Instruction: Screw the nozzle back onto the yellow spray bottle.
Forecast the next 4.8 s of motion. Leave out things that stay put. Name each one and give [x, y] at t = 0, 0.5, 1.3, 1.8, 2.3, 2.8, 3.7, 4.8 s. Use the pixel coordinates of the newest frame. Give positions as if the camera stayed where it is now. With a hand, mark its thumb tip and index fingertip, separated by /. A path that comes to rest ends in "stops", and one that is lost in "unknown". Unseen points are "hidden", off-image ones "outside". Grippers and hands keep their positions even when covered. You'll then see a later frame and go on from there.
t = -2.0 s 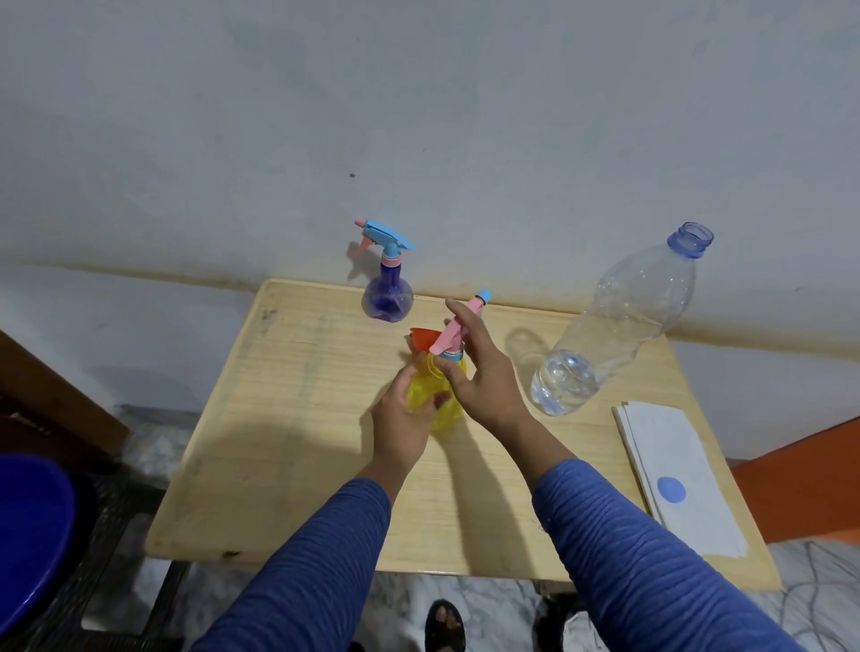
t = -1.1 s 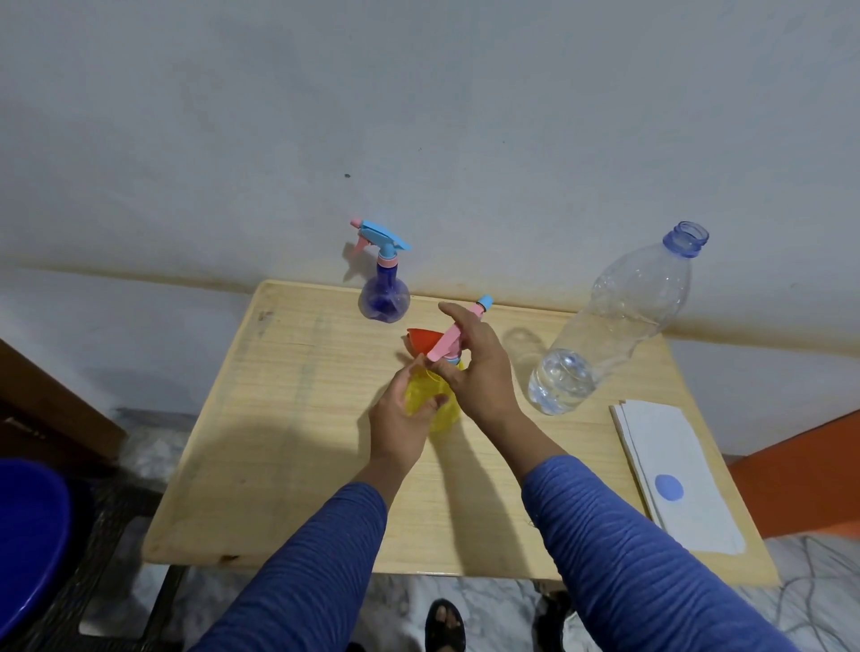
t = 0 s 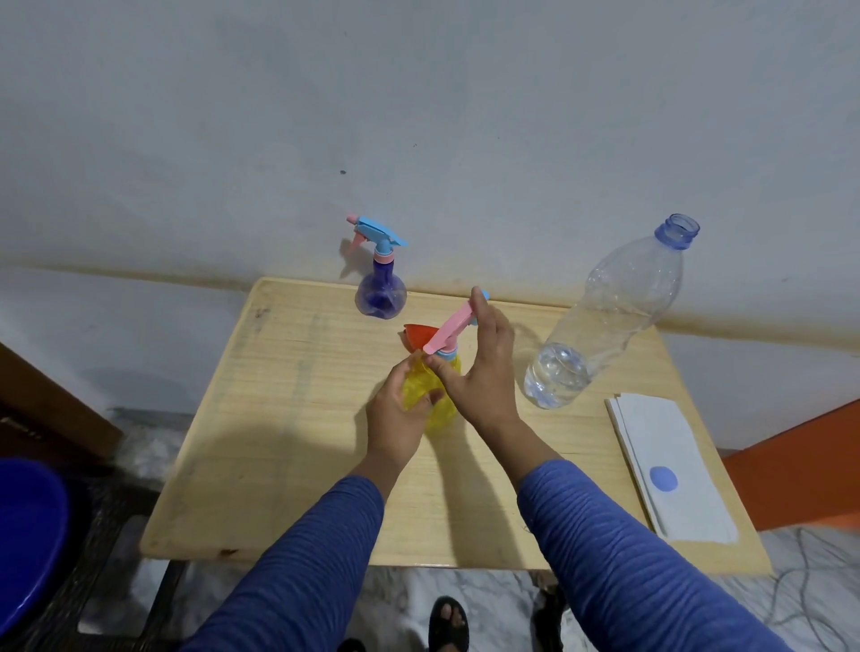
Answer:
yellow spray bottle: [431, 391] [452, 402] [501, 482] [474, 444] [437, 420] [440, 407] [463, 284] [461, 292]
pink spray nozzle with blue trigger: [453, 325] [471, 302] [453, 386] [458, 346] [450, 355] [452, 332] [473, 214] [477, 228]
left hand: [439, 391]/[420, 353] [416, 404]/[398, 383] [349, 471]/[304, 462] [372, 448]/[329, 438] [428, 425]/[414, 391] [429, 416]/[414, 380] [461, 284]/[445, 263] [410, 298]/[398, 294]
right hand: [425, 354]/[475, 288] [450, 310]/[462, 262] [448, 385]/[435, 406] [447, 345]/[433, 315] [443, 399]/[443, 361] [442, 412]/[469, 366] [470, 275]/[486, 251] [458, 315]/[470, 308]

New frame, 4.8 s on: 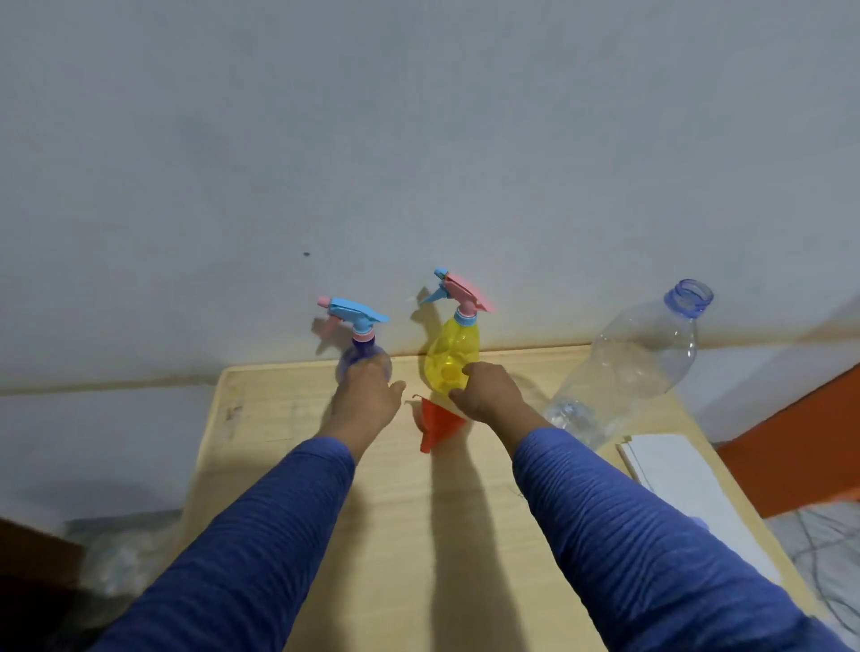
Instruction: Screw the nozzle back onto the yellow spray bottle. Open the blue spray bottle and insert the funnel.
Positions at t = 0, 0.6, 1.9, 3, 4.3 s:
blue spray bottle: [364, 360] [364, 369] [432, 506] [471, 511] [468, 509]
blue spray nozzle with pink trigger: [353, 313] [353, 313] [431, 454] [491, 482] [489, 489]
left hand: [401, 378]/[386, 373] [355, 385]/[331, 347] [444, 547]/[408, 487] [506, 543]/[461, 495] [495, 540]/[455, 494]
right hand: [455, 388]/[465, 374] [367, 374]/[375, 337] [443, 519]/[441, 495] [493, 492]/[484, 446] [486, 500]/[480, 432]

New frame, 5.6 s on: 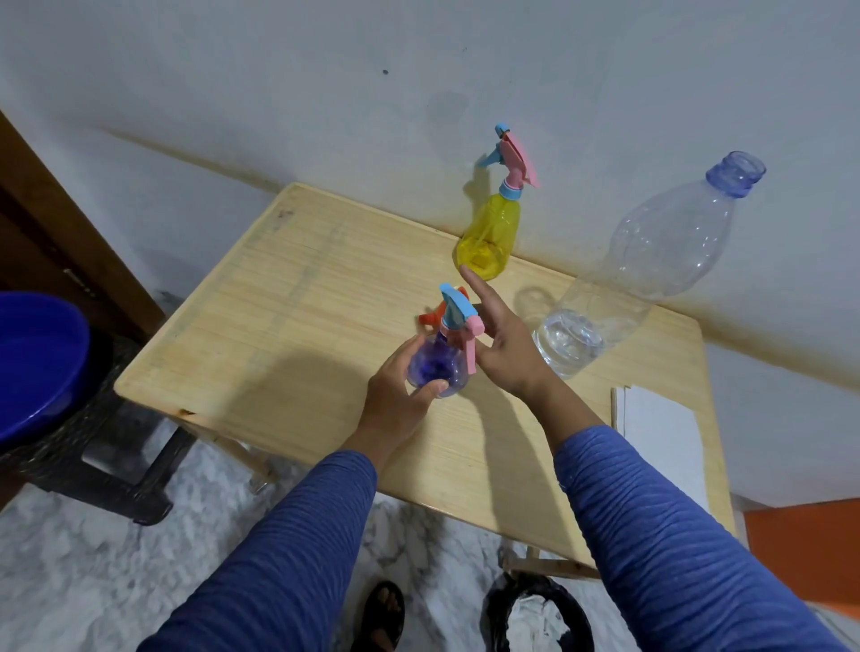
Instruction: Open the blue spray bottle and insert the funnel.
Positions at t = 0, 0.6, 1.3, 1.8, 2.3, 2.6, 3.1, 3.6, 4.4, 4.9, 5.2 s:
blue spray nozzle with pink trigger: [460, 315] [455, 276] [500, 221] [511, 369] [507, 375] stops
red plastic funnel: [435, 316] [435, 316] [435, 316] [435, 316] [435, 316] [435, 316] [453, 306] [493, 269] [458, 303] stops
right hand: [451, 332]/[463, 263] [451, 303]/[462, 245] [492, 247]/[529, 215] [505, 385]/[539, 370] [506, 368]/[525, 358] [470, 311]/[486, 288] [458, 312]/[460, 289] [508, 276]/[513, 249] [481, 331]/[477, 313] [486, 340]/[479, 315] [522, 327]/[542, 275]

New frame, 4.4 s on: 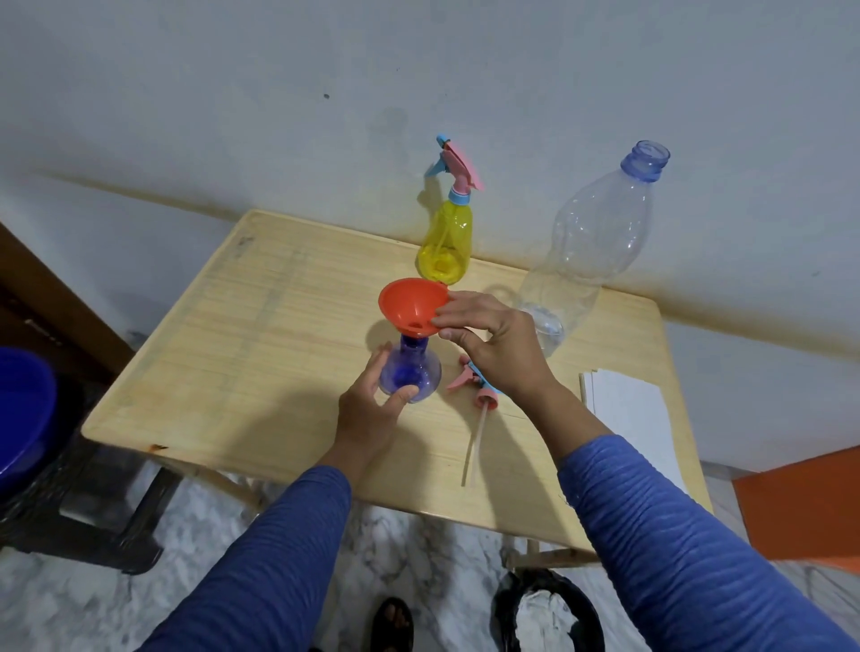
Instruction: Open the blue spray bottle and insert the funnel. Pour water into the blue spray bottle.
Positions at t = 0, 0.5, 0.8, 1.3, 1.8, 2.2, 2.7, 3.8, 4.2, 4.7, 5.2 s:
large clear plastic water bottle: [589, 250] [589, 250] [589, 250] [589, 250] [547, 239] [554, 303] [572, 295] [601, 275] [599, 277] [599, 276] [603, 267]
left hand: [413, 389]/[388, 344] [411, 387]/[384, 343] [412, 388]/[387, 344] [418, 386]/[397, 346] [433, 381]/[410, 362] [418, 388]/[382, 351] stops
right hand: [440, 331]/[434, 315] [446, 339]/[437, 316] [477, 323]/[489, 271] [537, 285]/[645, 232] [512, 269]/[587, 184] [531, 327]/[509, 229] [567, 313]/[512, 243] [576, 290]/[513, 238] [573, 295]/[514, 240] [570, 292]/[513, 237] [571, 286]/[511, 238]

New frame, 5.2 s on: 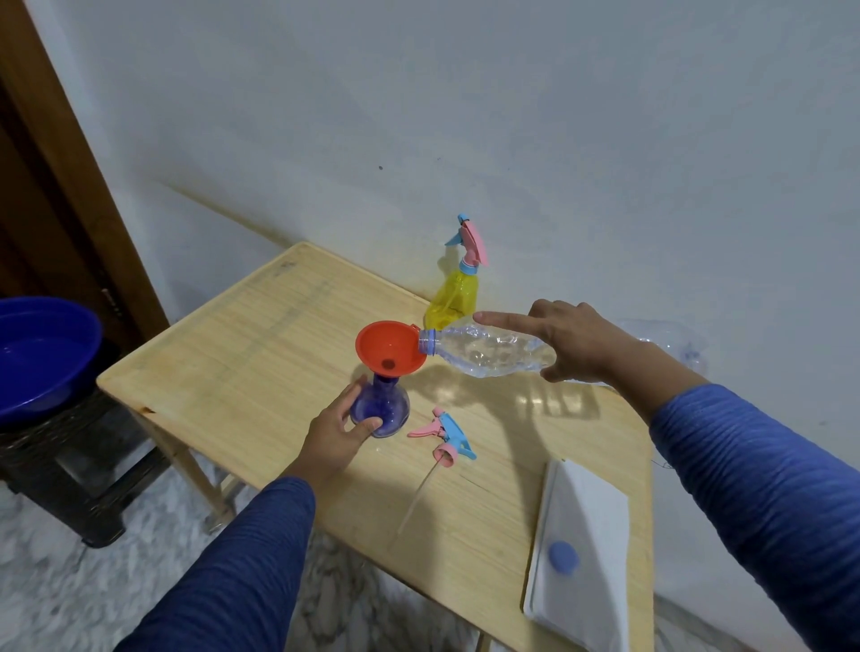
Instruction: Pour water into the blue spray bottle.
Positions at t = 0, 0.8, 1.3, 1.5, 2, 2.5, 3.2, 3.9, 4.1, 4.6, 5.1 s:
red plastic funnel: [391, 348] [391, 348] [391, 348] [391, 348] [391, 348] [391, 340] [392, 332] [390, 336] [389, 333] [421, 323] [416, 361]
large clear plastic water bottle: [558, 348] [510, 359] [550, 341] [556, 350] stops
right hand: [535, 362]/[480, 303] [492, 376]/[513, 285] [515, 360]/[617, 316] [514, 370]/[629, 341] [409, 390]/[462, 352] [393, 364]/[409, 347] [397, 357]/[415, 342] [400, 367]/[415, 354] [405, 358]/[416, 348] [442, 339]/[447, 334] [434, 367]/[436, 362]

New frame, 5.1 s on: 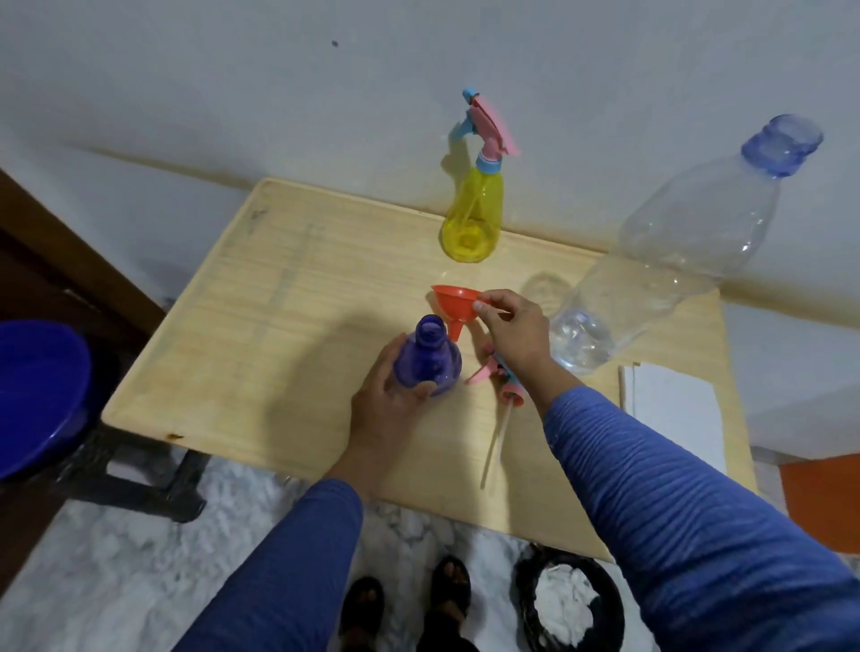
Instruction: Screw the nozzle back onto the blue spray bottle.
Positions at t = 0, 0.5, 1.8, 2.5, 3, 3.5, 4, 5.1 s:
blue spray nozzle with pink trigger: [500, 371] [504, 366] [498, 181] [433, 292] [434, 291] [433, 292] [449, 293] [452, 294]
red plastic funnel: [457, 305] [416, 309] stops
right hand: [476, 303]/[476, 296] [497, 373]/[525, 350] [475, 217]/[517, 149] [421, 329]/[439, 270] [428, 329]/[431, 267] [419, 331]/[426, 269] [425, 333]/[420, 272] [420, 335]/[419, 287]

